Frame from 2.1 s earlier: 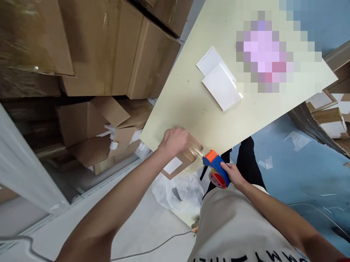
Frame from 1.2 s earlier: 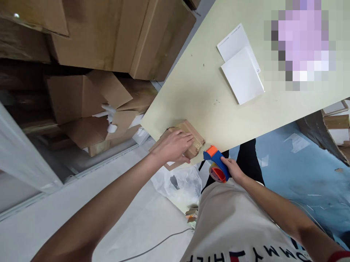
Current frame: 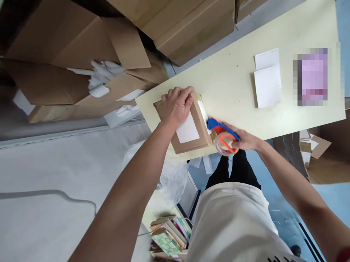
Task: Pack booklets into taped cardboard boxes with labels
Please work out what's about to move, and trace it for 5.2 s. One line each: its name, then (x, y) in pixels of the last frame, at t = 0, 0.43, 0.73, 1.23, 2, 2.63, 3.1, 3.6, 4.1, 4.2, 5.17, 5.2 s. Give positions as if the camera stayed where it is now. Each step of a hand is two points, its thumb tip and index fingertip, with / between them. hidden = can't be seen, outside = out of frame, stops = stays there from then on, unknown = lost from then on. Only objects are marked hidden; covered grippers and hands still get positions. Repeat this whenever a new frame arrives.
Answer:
small cardboard box: (185, 124) (182, 129) (181, 121) (182, 121) (191, 126) (184, 127) (182, 125) (182, 126) (177, 129) stops
blue and orange tape dispenser: (224, 137) (222, 147) (219, 109) (227, 150) (214, 108) (224, 133) (215, 112) (224, 149) (215, 162) (209, 165) hidden hidden
left hand: (193, 97)/(192, 89) (175, 105)/(167, 94) (193, 111)/(181, 93) (198, 108)/(188, 90) (191, 104)/(179, 86) (181, 114)/(158, 101) (198, 122)/(186, 100) (200, 122)/(187, 101) unknown
right hand: (231, 146)/(222, 123) (225, 155)/(222, 131) (224, 112)/(215, 96) (232, 156)/(224, 133) (220, 114)/(211, 94) (229, 139)/(222, 118) (223, 120)/(211, 100) (228, 156)/(216, 140) (232, 173)/(220, 155) (226, 181)/(214, 171) unknown

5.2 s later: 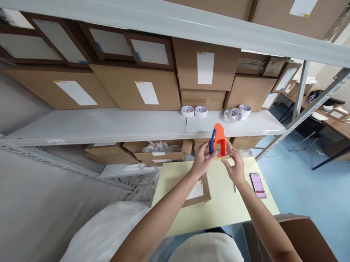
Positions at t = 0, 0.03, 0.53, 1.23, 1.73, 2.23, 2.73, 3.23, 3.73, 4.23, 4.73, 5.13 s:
small cardboard box: (194, 190) (194, 190) (194, 190) (194, 190) (199, 203) (201, 201) (201, 200) (202, 199) (198, 200) stops
blue and orange tape dispenser: (219, 142) (219, 138) (218, 119) stops
left hand: (218, 151)/(212, 142) (219, 146)/(213, 138) (221, 126)/(213, 119) (177, 198)/(171, 194) (184, 203)/(183, 198) (188, 197)/(186, 194) (202, 215)/(201, 197) (206, 205)/(203, 194) (240, 201)/(239, 194) (238, 200)/(235, 198) stops
right hand: (223, 159)/(226, 149) (223, 153)/(226, 144) (220, 127)/(221, 121) (216, 203)/(211, 188) (217, 200)/(216, 199) (217, 192)/(217, 190) (206, 214)/(210, 196) (213, 207)/(213, 193) (245, 192)/(239, 183) (245, 189)/(242, 191) (247, 187)/(245, 190) (248, 187)/(245, 190)

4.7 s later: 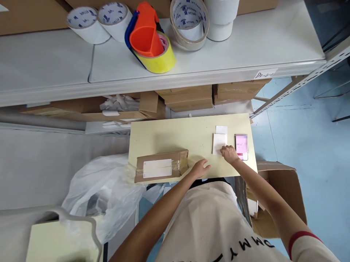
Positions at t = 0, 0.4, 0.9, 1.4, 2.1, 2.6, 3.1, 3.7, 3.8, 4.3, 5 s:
white adhesive label: (220, 143) (219, 143) (219, 144) (207, 150) (187, 143) (195, 137) (188, 156) (135, 197) (127, 219) (94, 243) (94, 228)
left hand: (210, 166)/(209, 162) (211, 165)/(210, 161) (214, 156)/(217, 152) (204, 151)/(201, 153) (207, 144)/(209, 150) (194, 129)/(195, 132) (178, 145)/(183, 147) (111, 233)/(131, 210) (92, 255)/(120, 224) outside/(83, 260) outside/(102, 258)
right hand: (225, 153)/(222, 155) (226, 153)/(223, 155) (221, 153)/(222, 154) (217, 148)/(218, 142) (212, 147)/(209, 150) (217, 148)/(215, 145) (188, 161)/(200, 143) (134, 216)/(129, 205) (128, 225)/(122, 216) (107, 251)/(90, 245) (102, 257)/(106, 242)

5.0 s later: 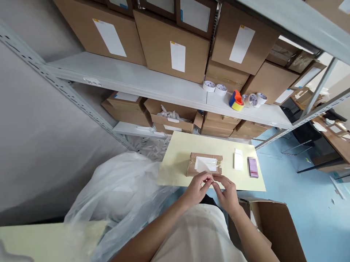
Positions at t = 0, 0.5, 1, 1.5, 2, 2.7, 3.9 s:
white adhesive label: (204, 168) (211, 165) (215, 163) (209, 146) (204, 152) (193, 154) (206, 165)
label backing paper: hidden hidden (201, 167) (161, 153) (165, 123) hidden hidden
left hand: (214, 178)/(212, 185) (215, 170)/(210, 175) (195, 163)/(190, 167) (154, 146)/(149, 150) (165, 118)/(164, 118) (191, 164)/(193, 157) (197, 163)/(192, 163)
right hand: (214, 182)/(209, 179) (221, 167)/(219, 173) (228, 161)/(226, 167) (220, 151)/(219, 157) (214, 161)/(213, 165) (193, 160)/(190, 160) (215, 165)/(214, 164)

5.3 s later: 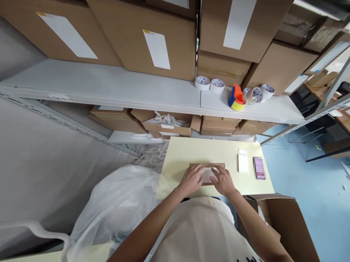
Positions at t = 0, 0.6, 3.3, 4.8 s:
small cardboard box: (207, 174) (206, 175) (298, 228) hidden
white adhesive label: (207, 175) (207, 176) (304, 226) hidden
left hand: (200, 176)/(203, 170) (196, 193)/(202, 177) (303, 221)/(295, 212) outside
right hand: (211, 176)/(211, 169) (210, 195)/(213, 179) (315, 258)/(313, 258) (147, 255)/(150, 236)

